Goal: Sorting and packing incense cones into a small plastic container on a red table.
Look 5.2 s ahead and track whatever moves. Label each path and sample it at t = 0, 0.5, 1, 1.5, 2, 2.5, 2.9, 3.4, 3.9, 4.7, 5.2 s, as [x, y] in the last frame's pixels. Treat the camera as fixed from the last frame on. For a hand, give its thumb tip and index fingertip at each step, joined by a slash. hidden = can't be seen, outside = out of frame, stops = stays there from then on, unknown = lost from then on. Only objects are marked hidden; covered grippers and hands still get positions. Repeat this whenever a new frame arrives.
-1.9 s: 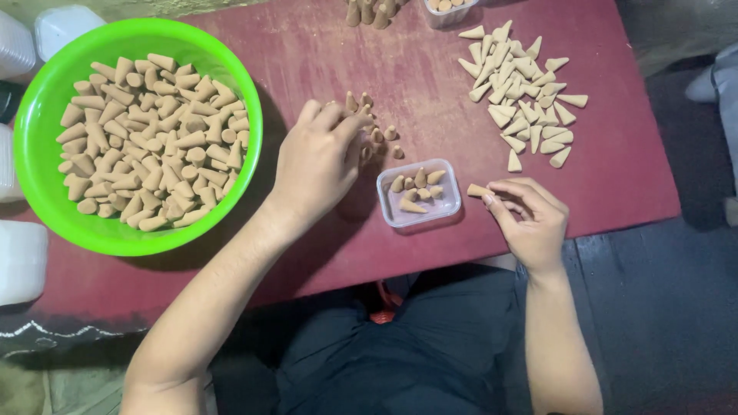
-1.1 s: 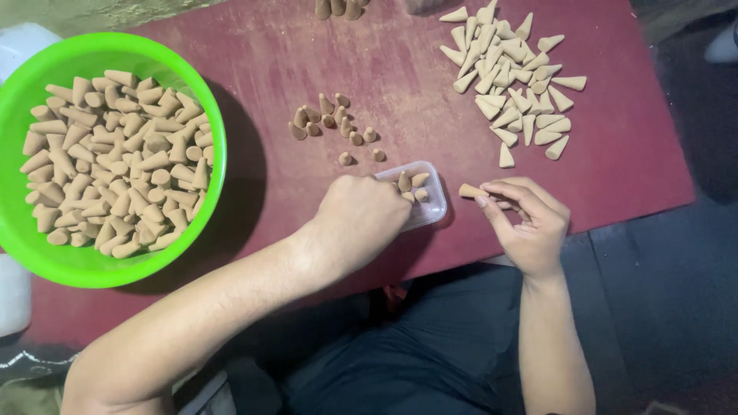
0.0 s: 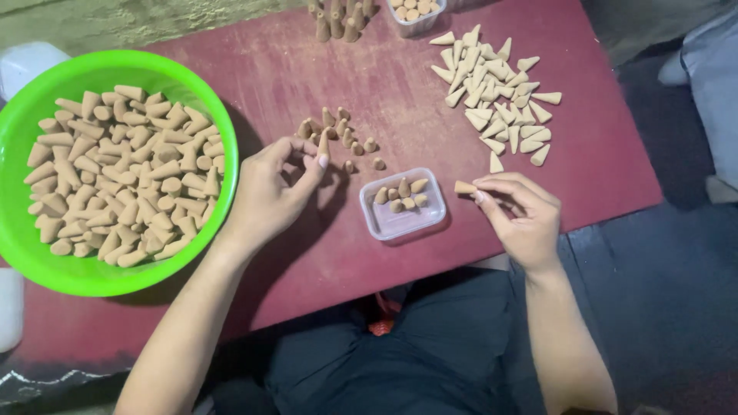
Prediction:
tan incense cone: [465, 188] [374, 130] stops
tan incense cone: [324, 144] [318, 152] [299, 141] [310, 150] [314, 155] [317, 157] [319, 161] [320, 163] [332, 190] [398, 213] [391, 218]
tan incense cone: [370, 145] [370, 145] [370, 167] [370, 194] [374, 200] [377, 206] [414, 210] [412, 209] hidden hidden hidden
left hand: [318, 161]/[320, 156] [318, 161]/[307, 152] [300, 151]/[286, 134] [313, 159]/[310, 144] [315, 163]/[312, 150] [317, 164]/[315, 153] [319, 167]/[315, 157] [320, 171]/[318, 158] [329, 195]/[337, 178] [308, 162]/[308, 149] [292, 150]/[286, 133]
right hand: [477, 189]/[476, 183] [378, 124]/[367, 118] [338, 129]/[335, 124] [372, 193]/[364, 188] [368, 208]/[364, 206] [374, 205]/[361, 205] [424, 212]/[406, 205] [417, 211]/[398, 199] [343, 188]/[329, 179] [419, 217]/[409, 216] [340, 152]/[331, 137]

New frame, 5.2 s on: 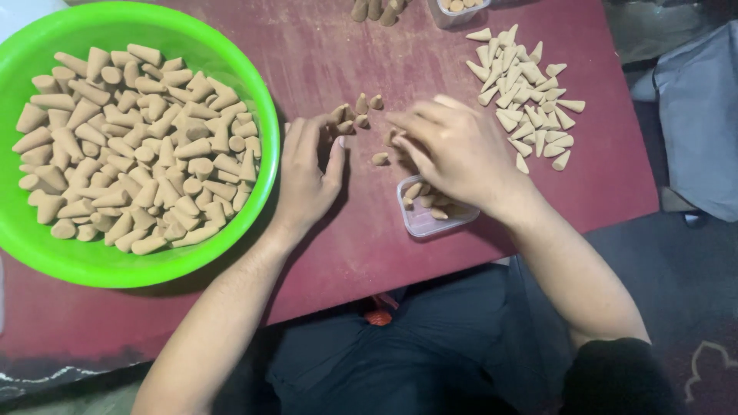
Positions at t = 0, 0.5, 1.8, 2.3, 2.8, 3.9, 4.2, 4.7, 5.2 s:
tan incense cone: [377, 101] [366, 107] [426, 218] stops
tan incense cone: [362, 121] [362, 121] [362, 121] [372, 125] [422, 205] stops
tan incense cone: hidden hidden hidden hidden hidden [392, 183] [452, 173] stops
left hand: [341, 137]/[339, 119] [337, 127]/[340, 106] [331, 128]/[331, 116] [327, 126]/[331, 125] [342, 134]/[340, 125] [387, 192]/[382, 179] [358, 142]/[360, 136] [349, 138]/[353, 130] [346, 136]/[350, 128]
right hand: [398, 143]/[390, 127] [385, 119]/[367, 109] [415, 169]/[403, 161] [370, 136]/[385, 129] [444, 214]/[429, 208] [401, 186]/[399, 175] [473, 166]/[468, 160] [457, 181]/[453, 180] [461, 184]/[454, 184]

